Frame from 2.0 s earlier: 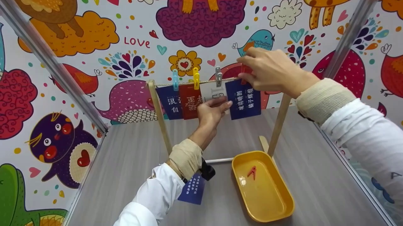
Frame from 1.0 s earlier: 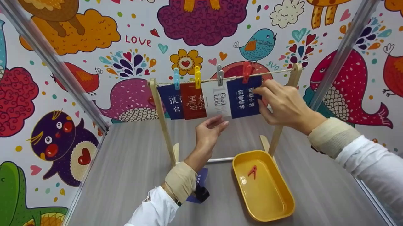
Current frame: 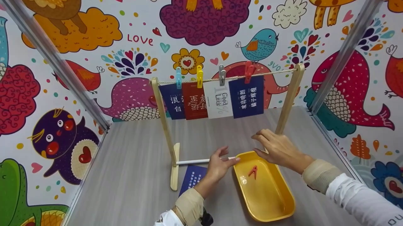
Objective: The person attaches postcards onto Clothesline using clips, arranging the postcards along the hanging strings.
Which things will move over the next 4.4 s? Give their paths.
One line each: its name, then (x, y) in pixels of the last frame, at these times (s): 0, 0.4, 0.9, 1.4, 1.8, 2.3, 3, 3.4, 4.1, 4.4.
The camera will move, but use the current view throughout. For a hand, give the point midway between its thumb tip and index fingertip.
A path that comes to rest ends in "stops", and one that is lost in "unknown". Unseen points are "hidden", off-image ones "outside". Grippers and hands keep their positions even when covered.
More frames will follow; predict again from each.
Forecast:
left hand: (234, 155) (237, 165) (239, 174) (237, 183) (238, 184) (240, 184) (243, 186) (243, 186) (243, 188) (235, 187)
right hand: (251, 148) (249, 158) (248, 167) (248, 172) (249, 171) (250, 171) (252, 177) (251, 179) (249, 180) (247, 180)

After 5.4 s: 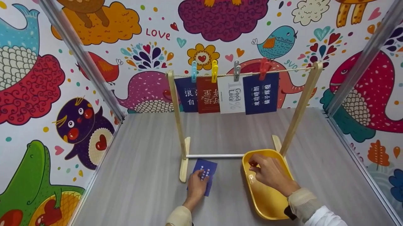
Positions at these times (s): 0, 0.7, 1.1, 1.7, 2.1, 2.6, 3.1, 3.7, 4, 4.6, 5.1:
blue postcard with three lines of small text: (203, 176) (203, 177) (205, 179) (214, 186) (222, 182) (237, 162) (254, 145) (268, 126) (274, 111) (280, 96) (283, 93)
red clothespin: (254, 164) (249, 168) (250, 168) (251, 169) (254, 165) (261, 144) (276, 121) (283, 95) (284, 82) (294, 61) (293, 65)
left hand: (206, 176) (204, 183) (203, 186) (207, 186) (216, 180) (229, 165) (245, 148) (259, 132) (265, 119) (270, 104) (272, 101)
right hand: (250, 169) (246, 172) (246, 174) (248, 172) (252, 166) (261, 146) (275, 118) (284, 93) (287, 79) (297, 55) (295, 57)

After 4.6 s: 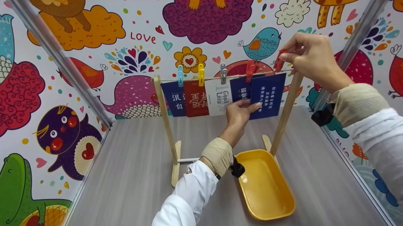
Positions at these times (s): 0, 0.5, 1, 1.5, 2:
right hand: (282, 56) (280, 59) (275, 65) (274, 63) unknown

